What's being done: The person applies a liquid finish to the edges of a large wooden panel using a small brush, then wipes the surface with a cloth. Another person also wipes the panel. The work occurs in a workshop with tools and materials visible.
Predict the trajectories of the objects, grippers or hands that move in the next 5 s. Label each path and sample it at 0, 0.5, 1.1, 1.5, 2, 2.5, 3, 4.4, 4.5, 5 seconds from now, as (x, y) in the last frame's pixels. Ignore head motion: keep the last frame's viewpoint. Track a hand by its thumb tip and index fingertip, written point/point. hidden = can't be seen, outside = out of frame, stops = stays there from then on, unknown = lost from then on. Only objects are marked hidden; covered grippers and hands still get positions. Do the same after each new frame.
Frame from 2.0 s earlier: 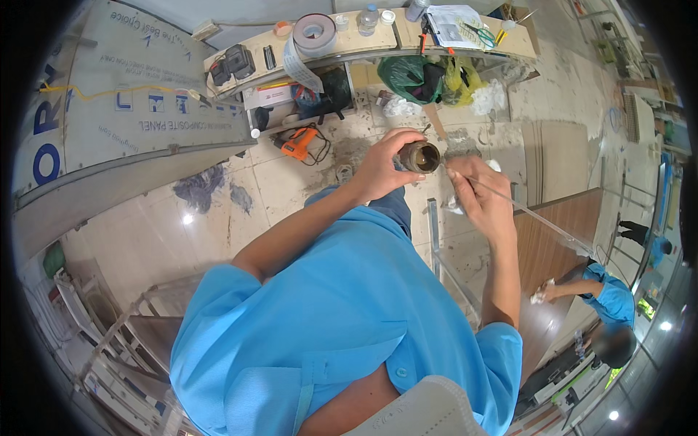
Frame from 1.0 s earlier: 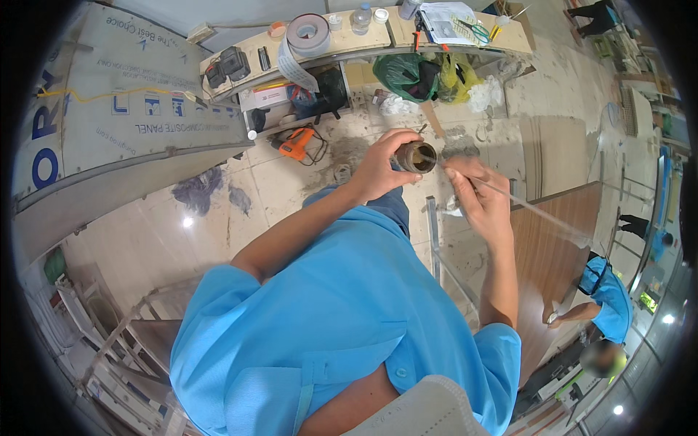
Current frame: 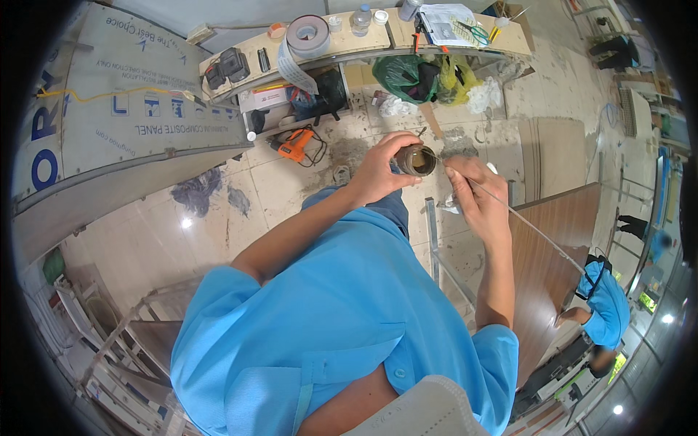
long thin metal blade: (513, 210) (513, 214) (513, 209) (515, 197) (518, 195) (518, 199) (519, 226) (516, 207) (515, 211) (524, 207)
crumpled white cloth: (450, 204) (454, 210) (455, 214) (455, 214) (455, 215) (456, 220) (463, 231) (457, 216) (456, 213) (475, 229)
right hand: (452, 173)/(447, 169) (450, 179)/(445, 174) (452, 180)/(449, 179) (453, 178)/(450, 175) (451, 179)/(448, 175) (452, 181)/(449, 178) (458, 198)/(455, 193) (451, 181)/(448, 176) (451, 180)/(448, 174) (467, 191)/(464, 186)

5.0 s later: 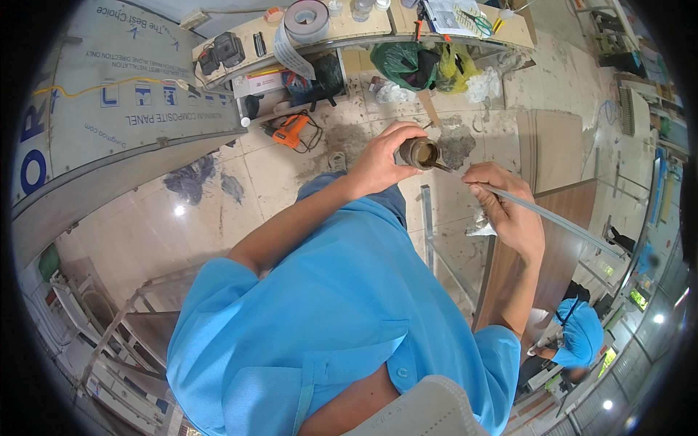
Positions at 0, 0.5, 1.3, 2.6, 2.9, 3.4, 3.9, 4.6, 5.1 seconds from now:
small jar of brown finish: (419, 153) (419, 151) (419, 147) (368, 130) (358, 134) (352, 140) (400, 142) (453, 255) (461, 333)
long thin metal blade: (530, 206) (532, 176) (535, 174) hidden hidden (344, 106) hidden hidden hidden
small thin brush: (428, 125) (426, 123) (426, 120) (356, 118) (346, 124) (371, 122) (407, 119) (485, 265) (457, 368)
crumpled white cloth: (480, 226) (472, 207) (472, 203) hidden hidden hidden (420, 156) (443, 282) (440, 377)
left hand: (420, 173)/(426, 136) (420, 172)/(425, 133) (420, 168)/(424, 130) (381, 139)/(362, 117) (370, 142)/(351, 122) (365, 148)/(346, 128) (402, 165)/(406, 125) (431, 266)/(471, 253) (447, 335)/(473, 332)
right hand: (474, 187)/(470, 181) (475, 164)/(472, 161) (476, 160)/(474, 160) (369, 111)/(365, 104) (363, 125)/(356, 118) (356, 123)/(353, 117) (411, 122)/(397, 114) (476, 273)/(476, 267) (453, 373)/(454, 373)

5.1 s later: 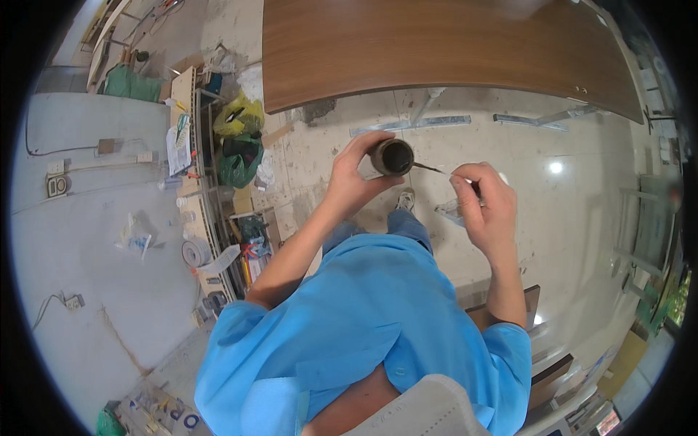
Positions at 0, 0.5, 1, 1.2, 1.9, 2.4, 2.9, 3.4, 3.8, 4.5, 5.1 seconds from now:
small jar of brown finish: (393, 157) (455, 148) (479, 139) (485, 134) (515, 129) (488, 119) (487, 148) (487, 164) stops
small thin brush: (442, 172) (486, 158) (503, 150) (513, 147) (540, 141) (524, 125) (519, 105) (514, 102) (522, 102) (493, 102) (502, 102)
crumpled white cloth: (452, 210) (549, 161) (558, 157) (561, 156) (570, 137) (529, 157) (509, 125) (506, 122) (511, 119) (491, 125) (494, 122)
left hand: (397, 180)/(390, 136) (451, 164)/(457, 125) (470, 152)/(484, 118) (475, 150)/(490, 114) (508, 142)/(517, 112) (493, 135)/(489, 106) (493, 164)/(486, 136) (492, 180)/(487, 151) (491, 180)/(488, 150) (491, 181)/(488, 151) (488, 186)/(485, 154)
right hand: (455, 180)/(457, 178) (494, 164)/(495, 158) (509, 156)/(510, 149) (519, 152)/(522, 150) (541, 145)/(542, 140) (527, 130)/(524, 130) (518, 108)/(518, 107) (513, 104)/(513, 102) (519, 104)/(519, 102) (497, 104)/(498, 101) (498, 103)/(499, 101)

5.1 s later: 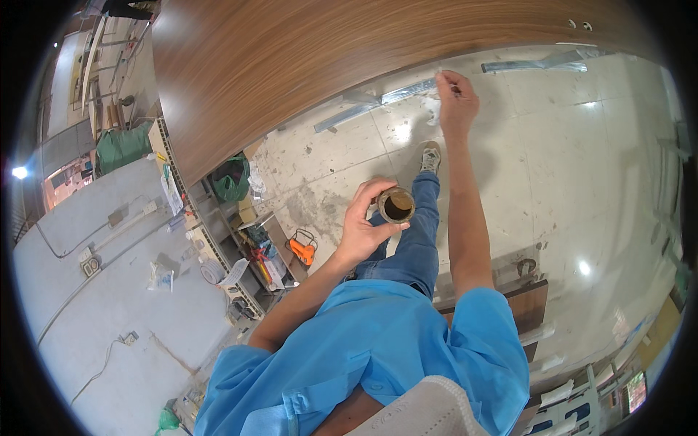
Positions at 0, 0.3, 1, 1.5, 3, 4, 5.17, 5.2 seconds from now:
small jar of brown finish: (396, 205) (394, 205) (400, 203) (410, 200) (370, 216) (379, 217) (400, 214) (402, 213)
small thin brush: (443, 74) (403, 88) (429, 72) (467, 66) (377, 94) (402, 86) (418, 81) (417, 77)
crumpled white cloth: (433, 110) (406, 121) (428, 107) (454, 94) (377, 132) (396, 125) hidden hidden
left hand: (405, 227)/(394, 185) (403, 227)/(392, 185) (408, 226)/(398, 182) (417, 223)/(409, 178) (380, 234)/(365, 196) (388, 238)/(377, 195) (411, 236)/(404, 192) (412, 235)/(405, 191)
right hand: (434, 79)/(438, 74) (403, 90)/(405, 84) (432, 74)/(435, 68) (460, 65)/(463, 61) (377, 96)/(378, 91) (398, 84)/(401, 80) (415, 82)/(418, 77) (424, 77)/(427, 72)

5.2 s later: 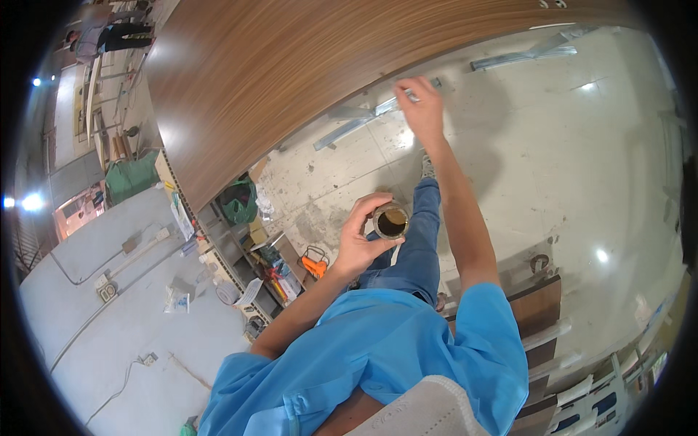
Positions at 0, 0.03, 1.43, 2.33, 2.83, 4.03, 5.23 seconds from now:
small jar of brown finish: (390, 221) (392, 219) (293, 252) (304, 248) (302, 247) (297, 240) (253, 262)
small thin brush: (397, 87) (396, 84) (306, 146) (354, 106) (363, 101) (308, 138) (255, 281)
crumpled white cloth: hidden hidden (305, 179) (346, 139) (354, 130) (320, 169) (281, 307)
left hand: (404, 242)/(391, 199) (405, 241)/(392, 198) (310, 269)/(288, 235) (318, 265)/(301, 230) (317, 265)/(299, 231) (313, 255)/(293, 225) (263, 264)/(236, 255)
right hand: (395, 89)/(397, 83) (403, 83)/(405, 77) (302, 150)/(304, 145) (348, 112)/(351, 107) (357, 102)/(361, 98) (312, 144)/(315, 138) (266, 290)/(256, 287)

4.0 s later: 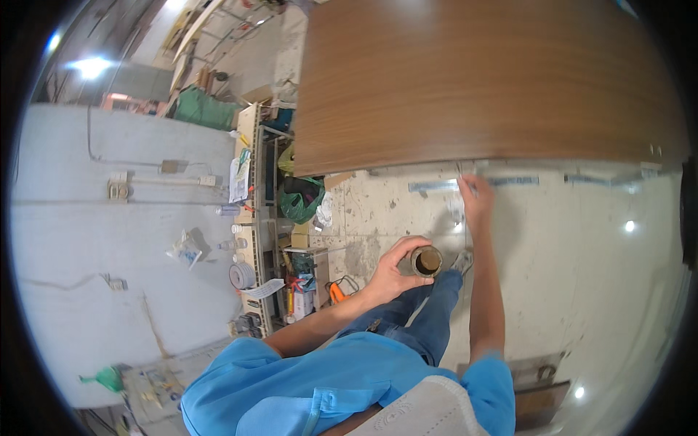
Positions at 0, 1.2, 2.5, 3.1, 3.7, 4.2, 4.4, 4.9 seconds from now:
small jar of brown finish: (422, 262) (394, 260) (445, 249) (444, 254) (436, 260) (397, 261) (385, 262) (370, 261)
small thin brush: (461, 174) (399, 282) (504, 175) (498, 174) (467, 177) (453, 172) (464, 175) (465, 170)
crumpled white cloth: (457, 207) (458, 317) (488, 209) (482, 204) (455, 206) (440, 204) (445, 202) (445, 198)
left hand: (428, 284)/(428, 244) (392, 269)/(392, 242) (447, 273)/(449, 230) (446, 278)/(448, 233) (438, 283)/(441, 239) (398, 282)/(404, 242) (384, 282)/(390, 243) (367, 281)/(374, 242)
right hand: (463, 181)/(466, 178) (406, 297)/(400, 289) (501, 178)/(505, 177) (491, 176)/(493, 174) (465, 177)/(468, 174) (453, 174)/(457, 170) stops

